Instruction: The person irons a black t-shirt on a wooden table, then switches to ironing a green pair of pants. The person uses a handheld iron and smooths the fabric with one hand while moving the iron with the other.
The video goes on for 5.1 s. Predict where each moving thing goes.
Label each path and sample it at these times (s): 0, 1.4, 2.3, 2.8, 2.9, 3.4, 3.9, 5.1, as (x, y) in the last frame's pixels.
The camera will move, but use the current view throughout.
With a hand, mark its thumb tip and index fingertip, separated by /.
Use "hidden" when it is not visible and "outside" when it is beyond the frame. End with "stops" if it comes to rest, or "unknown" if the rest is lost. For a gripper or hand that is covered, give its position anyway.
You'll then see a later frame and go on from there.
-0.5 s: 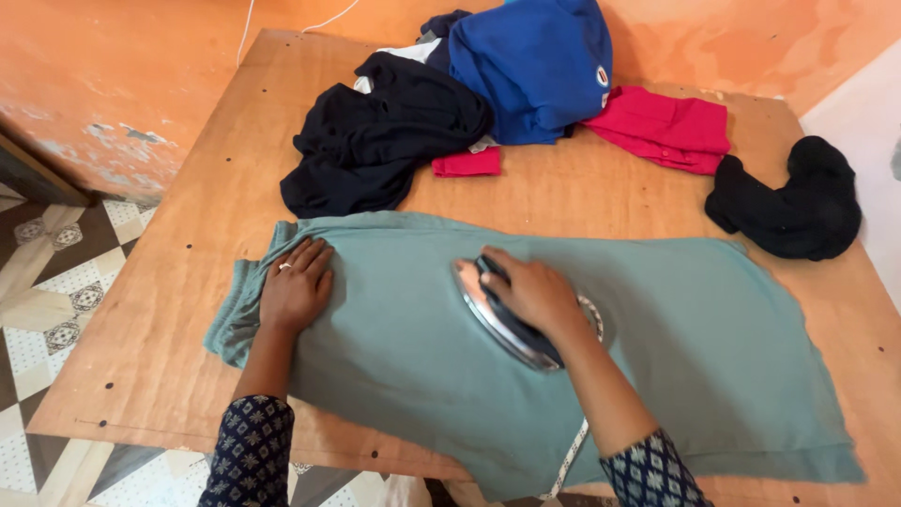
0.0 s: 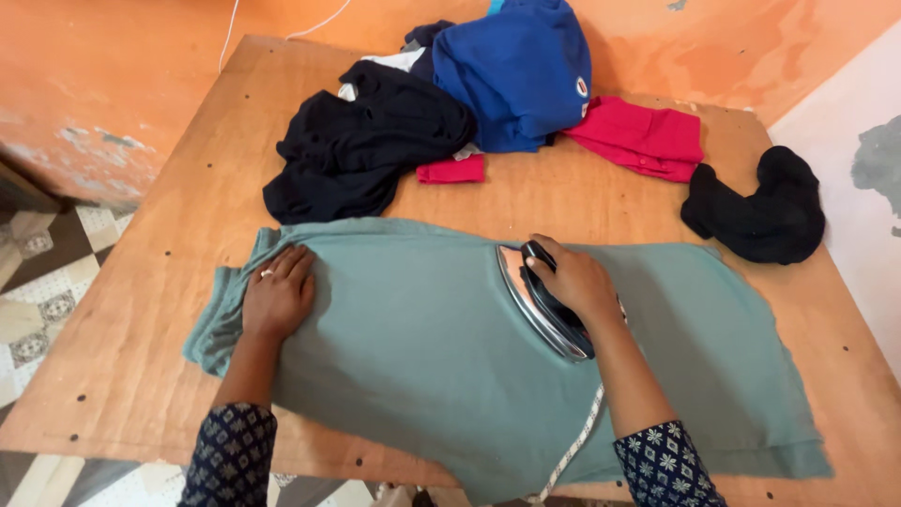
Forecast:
chrome clothes iron with black handle: (545, 301) (597, 311) (522, 293) (607, 317) (605, 316) (578, 326) (576, 371) (579, 311)
left hand: (310, 277)/(311, 256) (375, 293)/(356, 262) (375, 288)/(352, 256) (370, 287)/(348, 257) (380, 287)/(363, 258) (517, 334)/(502, 297) (511, 326)/(505, 294) (509, 326)/(502, 295)
right hand: (531, 263)/(536, 238) (592, 264)/(603, 243) (504, 254)/(508, 226) (606, 270)/(616, 247) (602, 268)/(612, 243) (570, 281)/(579, 253) (563, 330)/(567, 298) (576, 267)/(596, 253)

